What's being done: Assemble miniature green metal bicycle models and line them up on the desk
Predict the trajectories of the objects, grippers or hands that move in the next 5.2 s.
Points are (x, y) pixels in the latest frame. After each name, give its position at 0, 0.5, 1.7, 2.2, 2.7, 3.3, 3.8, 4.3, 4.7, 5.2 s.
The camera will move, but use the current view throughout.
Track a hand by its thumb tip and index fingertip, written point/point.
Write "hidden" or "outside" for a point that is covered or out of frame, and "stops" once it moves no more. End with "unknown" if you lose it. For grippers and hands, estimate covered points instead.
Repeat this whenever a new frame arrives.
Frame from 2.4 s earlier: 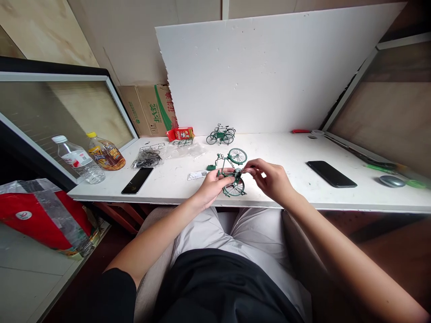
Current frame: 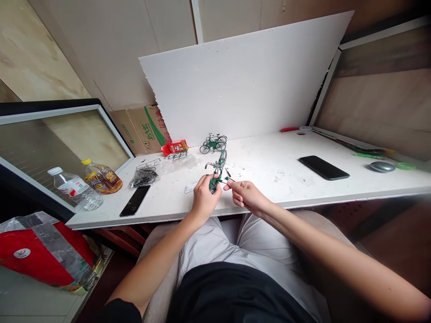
green miniature bicycle model: (218, 172) (219, 173) (202, 167) (201, 168) (196, 162) (203, 158) (200, 158) (198, 156) (200, 156) (206, 160)
small black screwdriver: (227, 183) (229, 181) (251, 171) (244, 173) hidden hidden hidden hidden hidden hidden
left hand: (217, 185)/(219, 176) (218, 185)/(220, 178) (207, 174)/(202, 170) (203, 173)/(191, 168) (199, 169)/(188, 162) (204, 166)/(198, 160) (201, 166)/(195, 159) (198, 163)/(194, 158) (200, 164)/(195, 160) (203, 166)/(201, 162)
right hand: (228, 179)/(227, 191) (229, 189)/(228, 191) (255, 172)/(256, 176) (253, 176)/(245, 175) (242, 178)/(242, 179) (239, 174)/(240, 179) (245, 174)/(243, 178) unknown

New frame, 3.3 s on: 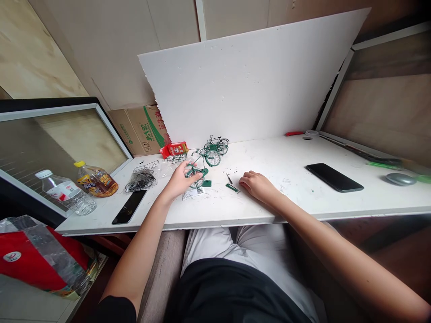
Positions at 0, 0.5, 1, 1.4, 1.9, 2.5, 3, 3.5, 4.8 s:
green miniature bicycle model: (201, 169) (198, 168) (196, 166) (198, 166) (205, 170) (217, 194) stops
small green bicycle pannier piece: (207, 183) (207, 183) (207, 183) (207, 183) (207, 183) (207, 183) (207, 183) (207, 183) (220, 176)
left hand: (204, 174)/(197, 167) (200, 173)/(194, 165) (196, 170)/(192, 164) (198, 172)/(194, 166) (202, 174)/(200, 168) (211, 191)/(210, 186) (206, 184)/(204, 188) (206, 186)/(209, 181) (213, 180)/(218, 177)

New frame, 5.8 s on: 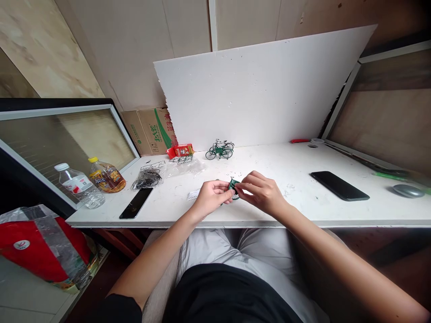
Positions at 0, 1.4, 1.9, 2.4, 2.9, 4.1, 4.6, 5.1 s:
small black screwdriver: hidden hidden hidden (260, 189) (252, 175) (240, 186) stops
small green bicycle pannier piece: (233, 185) (234, 190) (235, 192) (234, 191) (236, 191) (238, 199) stops
left hand: (238, 191)/(235, 187) (238, 193)/(237, 195) (237, 192)/(235, 196) (232, 190)/(230, 194) (235, 190)/(235, 195) (239, 193)/(239, 198) stops
right hand: (239, 190)/(237, 191) (237, 190)/(238, 192) (238, 183)/(240, 188) (264, 193)/(267, 191) (255, 170)/(257, 172) (240, 182)/(242, 183) (239, 184)/(238, 182) (240, 186)/(241, 184)

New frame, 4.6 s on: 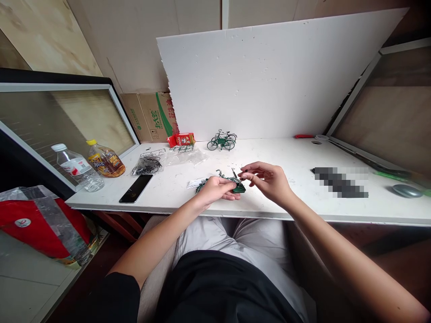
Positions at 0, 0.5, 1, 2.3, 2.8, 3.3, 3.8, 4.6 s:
small green bicycle pannier piece: (239, 188) (240, 190) (240, 188) (243, 191) (242, 190) (242, 190) (230, 174) (200, 169)
left hand: (242, 184)/(239, 189) (244, 185)/(241, 189) (242, 183)/(241, 188) (243, 185)/(242, 189) (243, 184)/(243, 188) (243, 184)/(244, 188) (227, 172)/(228, 174) (199, 170)/(199, 168)
right hand: (243, 174)/(242, 172) (243, 176)/(244, 175) (245, 174)/(242, 172) (244, 175)/(244, 174) (245, 175)/(245, 174) (245, 174)/(243, 173) (250, 165)/(253, 166) (249, 167)/(252, 169)

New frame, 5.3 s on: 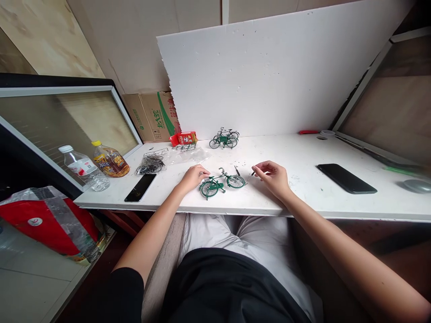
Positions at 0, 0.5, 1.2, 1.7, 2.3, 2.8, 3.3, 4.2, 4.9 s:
small black screwdriver: (254, 173) (253, 174) (253, 175) (252, 175) (252, 175) (252, 174) (252, 174) (250, 171) (236, 177)
left hand: (208, 175)/(211, 175) (210, 178)/(215, 177) (210, 178)/(212, 177) (212, 182)/(216, 178) (208, 183)/(208, 175) (200, 178)/(198, 175) (208, 177)/(209, 180) (226, 169)/(224, 173) (237, 175)/(236, 182)
right hand: (253, 168)/(256, 170) (252, 169)/(255, 171) (252, 169)/(255, 171) (251, 169)/(255, 171) (251, 169)/(255, 171) (252, 169)/(254, 171) (251, 170)/(254, 171) (251, 165)/(247, 166) (238, 182)/(235, 180)

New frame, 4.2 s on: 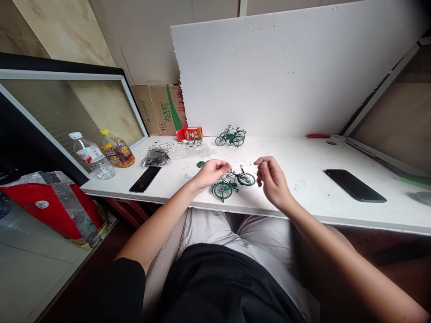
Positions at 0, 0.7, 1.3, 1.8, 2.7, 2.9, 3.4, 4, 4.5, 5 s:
green miniature bicycle model: (233, 184) (233, 184) (233, 184) (233, 184) (230, 179) (234, 178) (237, 181) (242, 181) stops
small black screwdriver: (259, 170) (244, 175) (244, 173) (247, 177) stops
left hand: (234, 166)/(231, 171) (246, 173)/(243, 180) (245, 174)/(240, 181) (241, 176)/(241, 177) (233, 184)/(219, 184) (234, 180)/(225, 178) (240, 181)/(226, 184) (242, 181)/(226, 184) (243, 183)/(229, 187) (244, 184)/(232, 188)
right hand: (261, 164)/(255, 165) (245, 180)/(243, 178) (249, 177)/(247, 175) (249, 177)/(247, 176) (244, 183)/(242, 182) stops

